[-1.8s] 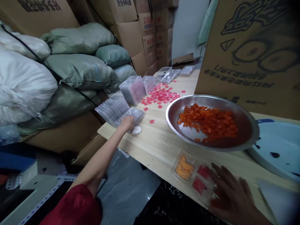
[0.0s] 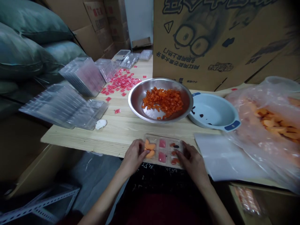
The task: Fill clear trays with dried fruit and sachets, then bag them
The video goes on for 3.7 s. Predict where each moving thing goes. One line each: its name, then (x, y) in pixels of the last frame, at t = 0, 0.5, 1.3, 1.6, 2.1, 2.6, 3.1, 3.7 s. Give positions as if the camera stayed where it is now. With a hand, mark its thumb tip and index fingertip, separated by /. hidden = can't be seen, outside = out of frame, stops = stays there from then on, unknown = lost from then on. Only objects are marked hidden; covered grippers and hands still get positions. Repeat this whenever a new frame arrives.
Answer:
clear tray of fruit and sachets: (162, 151) (160, 161) (158, 156) (177, 153) (189, 169) (193, 163) (192, 165) (184, 159)
clear plastic tray lid: (162, 151) (163, 161) (160, 155) (180, 153) (193, 168) (196, 162) (196, 164) (190, 158)
clear plastic bag: (221, 157) (221, 157) (219, 153) (217, 152) (206, 156) (210, 158) (207, 160) (194, 155)
left hand: (148, 150)/(145, 148) (157, 167)/(155, 162) (155, 160)/(154, 155) (174, 156)/(172, 152) (190, 173)/(186, 165) (191, 166)/(189, 162) (199, 165)/(197, 162) (184, 183)/(182, 184)
right hand: (178, 149)/(181, 141) (180, 155)/(178, 146) (216, 154)/(223, 164) (219, 155)/(222, 161) (217, 155)/(213, 153) (215, 141)/(218, 146) (217, 157)/(212, 157) (184, 169)/(179, 171)

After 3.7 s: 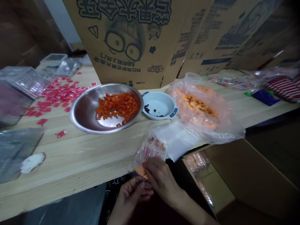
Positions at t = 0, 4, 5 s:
clear compartment tray: hidden (98, 165) (129, 150)
left hand: (147, 183)/(148, 183) (42, 189)/(54, 192) unknown
right hand: (146, 168)/(143, 174) (124, 186)/(111, 177) (159, 108)/(157, 108)

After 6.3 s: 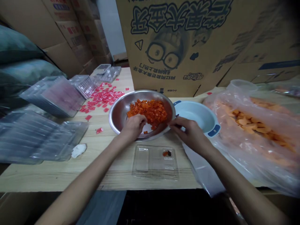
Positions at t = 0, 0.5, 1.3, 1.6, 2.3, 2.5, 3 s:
left hand: (145, 124)/(148, 125) (141, 128)/(142, 127) (155, 124)/(151, 124) (151, 129)/(146, 126) (172, 173)/(175, 176) (153, 165)/(157, 162) (108, 139)/(111, 135)
right hand: (171, 128)/(166, 129) (155, 129)/(151, 128) (152, 125)/(155, 120) (171, 140)/(172, 137) (177, 168)/(173, 170) (177, 174)/(171, 171) (168, 184)/(161, 178)

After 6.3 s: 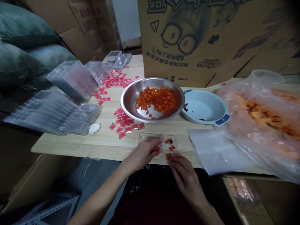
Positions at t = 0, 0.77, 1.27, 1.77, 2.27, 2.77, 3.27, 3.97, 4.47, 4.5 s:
orange mango-shaped piece: hidden hidden hidden outside (152, 131) (147, 137) (139, 133) (148, 141) stops
orange mango-shaped piece: hidden hidden hidden outside (174, 138) (152, 148) (146, 140) (145, 150) stops
small red sachet: (133, 125) (159, 141) (162, 140) stops
small red sachet: (156, 150) (159, 156) (162, 154) stops
left hand: (158, 152)/(164, 146) (159, 152)/(162, 152) unknown
right hand: (174, 168)/(168, 164) (181, 164)/(174, 161) unknown

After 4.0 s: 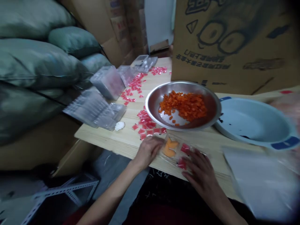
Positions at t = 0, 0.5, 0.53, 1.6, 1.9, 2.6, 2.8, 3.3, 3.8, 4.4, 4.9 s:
clear compartment tray: (183, 156) (184, 160) (184, 160) (184, 160) (184, 160) (184, 160) (188, 163) (187, 159) (189, 163) (180, 162) (198, 161)
clear plastic tray lid: (116, 112) (111, 114) (111, 114) (111, 113) (97, 106) (190, 164) (189, 163) (190, 159) (193, 163) (185, 163) (204, 161)
clear plastic bag: (260, 182) (260, 182) (260, 182) (260, 182) (260, 182) (260, 182) (260, 182) (260, 182) (260, 182) (263, 176) (255, 174)
orange mango-shaped piece: (172, 144) (172, 144) (172, 144) (172, 144) (172, 144) (172, 144) (174, 151) (174, 148) (176, 154) (166, 161) (185, 161)
orange mango-shaped piece: (169, 152) (169, 152) (169, 152) (169, 152) (169, 152) (169, 152) (172, 160) (173, 160) (177, 166) (175, 174) (197, 175)
small red sachet: (185, 148) (185, 148) (185, 148) (185, 148) (185, 148) (185, 148) (188, 154) (188, 152) (190, 155) (178, 153) (197, 151)
small red sachet: (182, 164) (182, 164) (182, 164) (182, 164) (182, 164) (182, 164) (187, 169) (188, 167) (192, 172) (187, 168) (209, 168)
dark dried fruit piece: hidden hidden hidden hidden hidden hidden (206, 160) (206, 158) (205, 156) (190, 146) (207, 143)
diced orange dried fruit: hidden hidden hidden hidden hidden hidden (201, 158) (198, 154) (200, 156) (185, 146) (202, 143)
left hand: (158, 144)/(161, 144) (114, 115)/(112, 116) (114, 115)/(112, 116) (114, 118)/(112, 117) (97, 111)/(100, 113) (164, 159)/(161, 150) (164, 151)/(164, 145) (175, 151)/(168, 146) (178, 160)/(169, 146) (175, 169)/(171, 161) (197, 170)/(189, 163)
right hand: (185, 170)/(182, 159) (190, 172)/(185, 159) (189, 172)/(185, 158) (185, 168)/(182, 150) (188, 168)/(187, 151) (217, 169)/(218, 165) (210, 169)/(211, 162) (213, 156)/(210, 149) (214, 166)/(213, 156) (245, 183)/(246, 193) (252, 176)/(253, 185)

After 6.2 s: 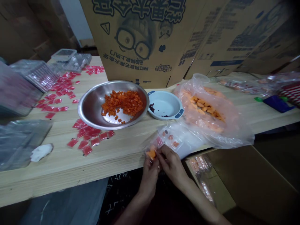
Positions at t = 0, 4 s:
left hand: (160, 157)/(159, 152) outside/(6, 187)
right hand: (160, 154)/(159, 159) (139, 177)/(133, 166)

